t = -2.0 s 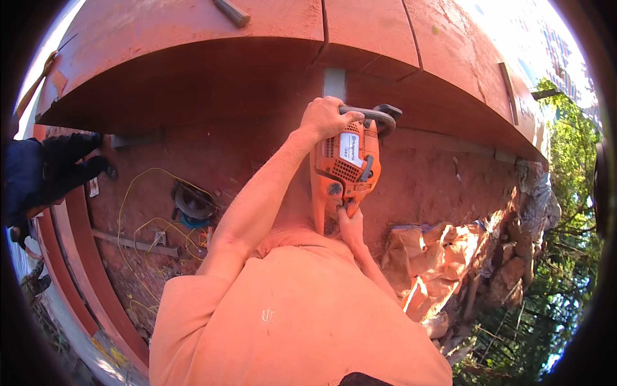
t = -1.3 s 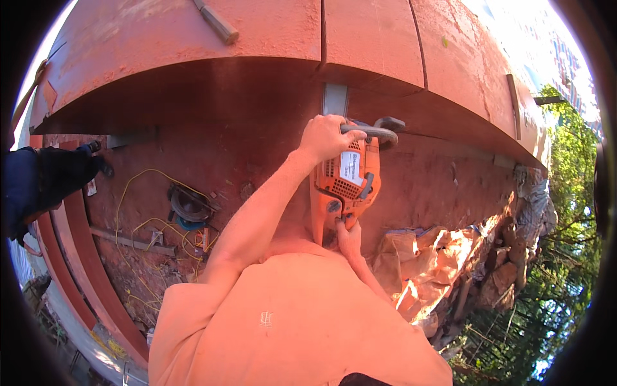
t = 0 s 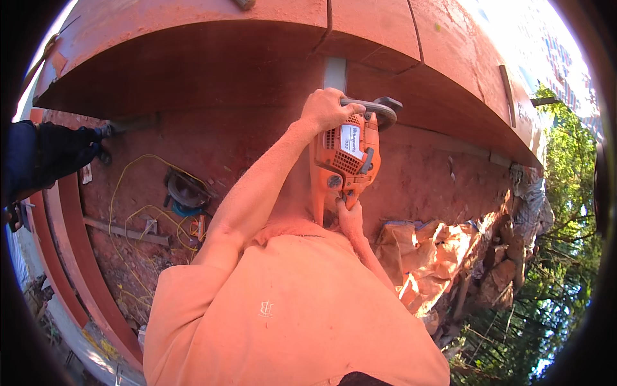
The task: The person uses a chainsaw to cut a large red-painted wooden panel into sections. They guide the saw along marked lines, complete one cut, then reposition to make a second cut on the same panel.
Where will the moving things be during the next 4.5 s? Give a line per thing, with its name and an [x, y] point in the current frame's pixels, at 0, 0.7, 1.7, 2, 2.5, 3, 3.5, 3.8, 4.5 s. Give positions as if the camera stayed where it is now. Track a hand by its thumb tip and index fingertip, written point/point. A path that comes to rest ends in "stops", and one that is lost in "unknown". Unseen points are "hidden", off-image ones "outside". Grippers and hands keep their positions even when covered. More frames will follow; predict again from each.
orange chainsaw: [345, 148] [352, 141] [349, 138] [351, 149] [354, 139] [358, 123] [363, 147] [361, 152] [364, 127]
left hand: [363, 110]/[342, 114] [370, 100]/[355, 98] [367, 98]/[347, 103] [368, 109]/[349, 113] [370, 98]/[352, 101] [373, 83]/[353, 90] [379, 108]/[358, 115] [376, 115]/[355, 120] [376, 87]/[357, 94]
right hand: [338, 200]/[342, 199] [346, 194]/[347, 192] [346, 190]/[347, 189] [347, 199]/[349, 196] [351, 191]/[354, 190] [355, 177]/[356, 175] [362, 199]/[364, 196] [359, 201]/[362, 199] [366, 179]/[367, 178]

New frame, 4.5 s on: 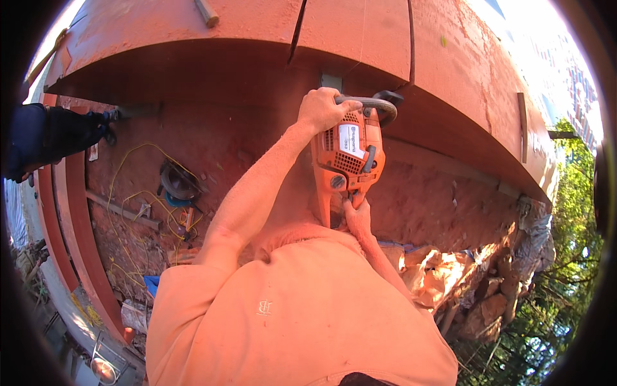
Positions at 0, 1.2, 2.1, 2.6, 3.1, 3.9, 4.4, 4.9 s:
orange chainsaw: [346, 147] [341, 183] [348, 163] [349, 139] [342, 158] [345, 151] [343, 138] [333, 156]
left hand: [359, 106]/[339, 112] [355, 147]/[336, 151] [359, 124]/[343, 126] [359, 99]/[339, 107] [353, 121]/[333, 127] [356, 112]/[336, 117] [352, 98]/[331, 106] [343, 116]/[320, 125]
right hand: [345, 201]/[348, 198] [340, 231]/[344, 228] [348, 214]/[352, 209] [350, 193]/[353, 193] [344, 210]/[347, 209] [345, 204]/[349, 201] [344, 194]/[348, 192] [333, 211]/[338, 209]

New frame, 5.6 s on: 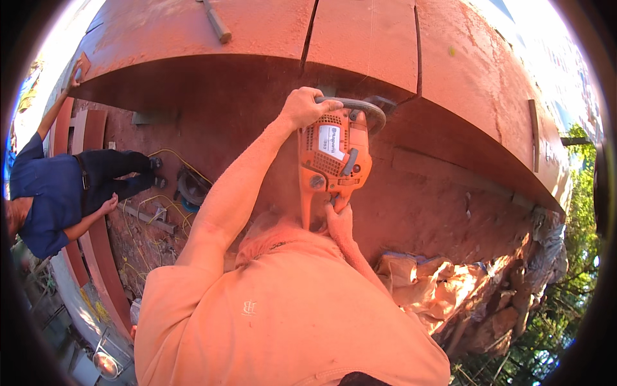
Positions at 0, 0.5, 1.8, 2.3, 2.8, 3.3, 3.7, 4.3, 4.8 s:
orange chainsaw: [332, 148] [327, 151] [327, 155] [322, 165] [325, 167] [337, 154] [338, 143] [334, 148] [336, 151]
left hand: [341, 106]/[320, 114] [337, 112]/[317, 117] [341, 112]/[320, 118] [334, 124]/[314, 129] [337, 126]/[316, 132] [349, 112]/[327, 120] [352, 103]/[328, 109] [344, 106]/[322, 114] [347, 108]/[327, 115]
right hand: [327, 205]/[333, 205] [321, 208]/[325, 208] [320, 210]/[326, 210] [314, 220]/[320, 219] [319, 221]/[326, 218] [332, 209]/[337, 209] [333, 201]/[337, 200] [329, 205]/[334, 205] [332, 208]/[336, 207]

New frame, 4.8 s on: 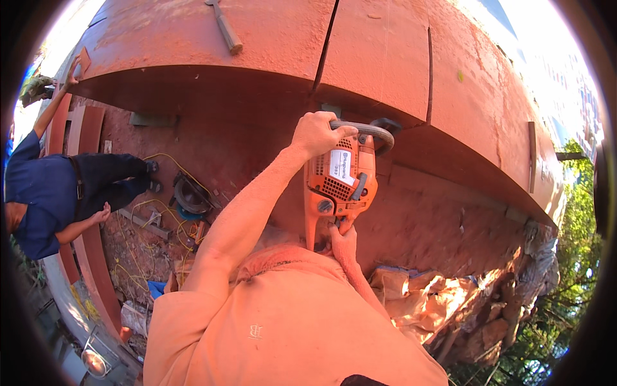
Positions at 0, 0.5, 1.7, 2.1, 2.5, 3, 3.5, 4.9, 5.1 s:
orange chainsaw: [339, 172] [338, 163] [332, 161] [330, 174] [328, 174] [334, 159] [336, 172] [329, 188] [325, 182]
left hand: [355, 131]/[334, 136] [353, 124]/[331, 130] [349, 121]/[327, 125] [348, 130]/[328, 134] [348, 128]/[330, 131] [353, 115]/[333, 118] [359, 128]/[340, 120] [351, 145]/[331, 142] [343, 139]/[326, 137]
right hand: [332, 226]/[335, 224] [330, 219]/[334, 219] [321, 218]/[324, 216] [320, 228]/[325, 224] [316, 228]/[321, 225] [317, 211]/[324, 211] [320, 223]/[328, 222] [314, 235]/[322, 233] [309, 232]/[314, 233]

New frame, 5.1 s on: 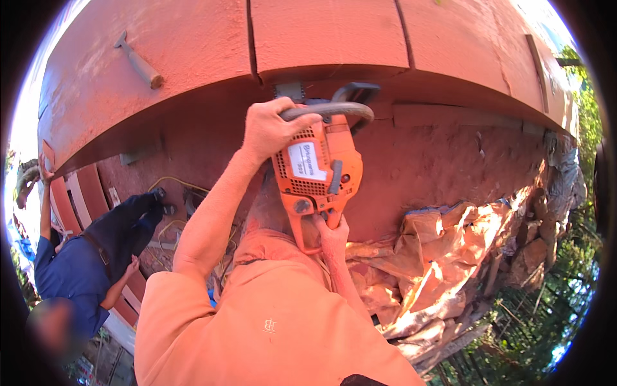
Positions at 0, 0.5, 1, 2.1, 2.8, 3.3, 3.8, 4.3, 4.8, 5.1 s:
orange chainsaw: [314, 164] [307, 152] [307, 165] [300, 149] [349, 180] [328, 172] [327, 159] [322, 155] [318, 153] [316, 161]
left hand: [314, 117]/[295, 120] [321, 109]/[287, 110] [325, 124]/[296, 117] [312, 107]/[277, 110] [386, 153]/[354, 141] [353, 139]/[320, 138] [350, 125]/[317, 121] [347, 115]/[313, 114] [341, 114]/[306, 114] [335, 120]/[301, 123]
right hand: [318, 216]/[324, 213] [311, 204]/[316, 204] [309, 215]/[312, 213] [304, 206]/[310, 204] [335, 225]/[338, 222] [325, 224]/[327, 221] [322, 214]/[323, 211] [315, 211]/[317, 208] [313, 211]/[314, 213] [315, 217]/[318, 215]

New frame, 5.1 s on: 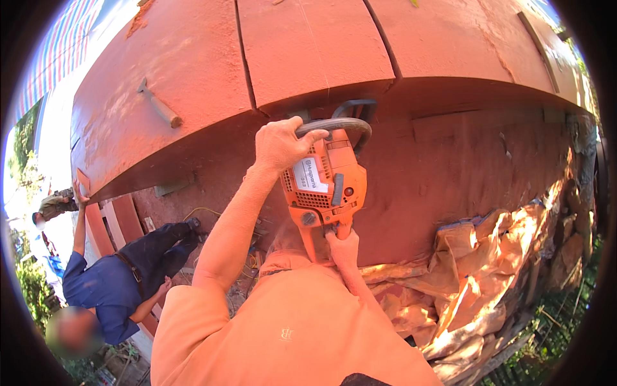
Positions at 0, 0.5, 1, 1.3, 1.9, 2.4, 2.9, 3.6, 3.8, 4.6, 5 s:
orange chainsaw: [320, 178] [332, 180] [331, 169] [328, 168] [336, 183] [345, 182] [340, 178] [369, 188] [361, 178] [354, 176] [346, 211]
left hand: [326, 135]/[297, 142] [337, 133]/[310, 138] [339, 123]/[310, 129] [335, 123]/[308, 130] [340, 138]/[320, 136] [345, 132]/[319, 134] [344, 131]/[316, 135] [385, 149]/[356, 146] [379, 136]/[347, 132] [372, 134]/[345, 131] [370, 178]/[338, 181]
right hand: [329, 233]/[333, 232] [342, 233]/[348, 231] [341, 224]/[343, 226] [335, 223]/[339, 223] [346, 234]/[349, 235] [356, 231]/[360, 231] [353, 230]/[358, 229] [362, 245]/[367, 240] [365, 231]/[363, 233] [359, 232]/[359, 236] [346, 257]/[349, 263]

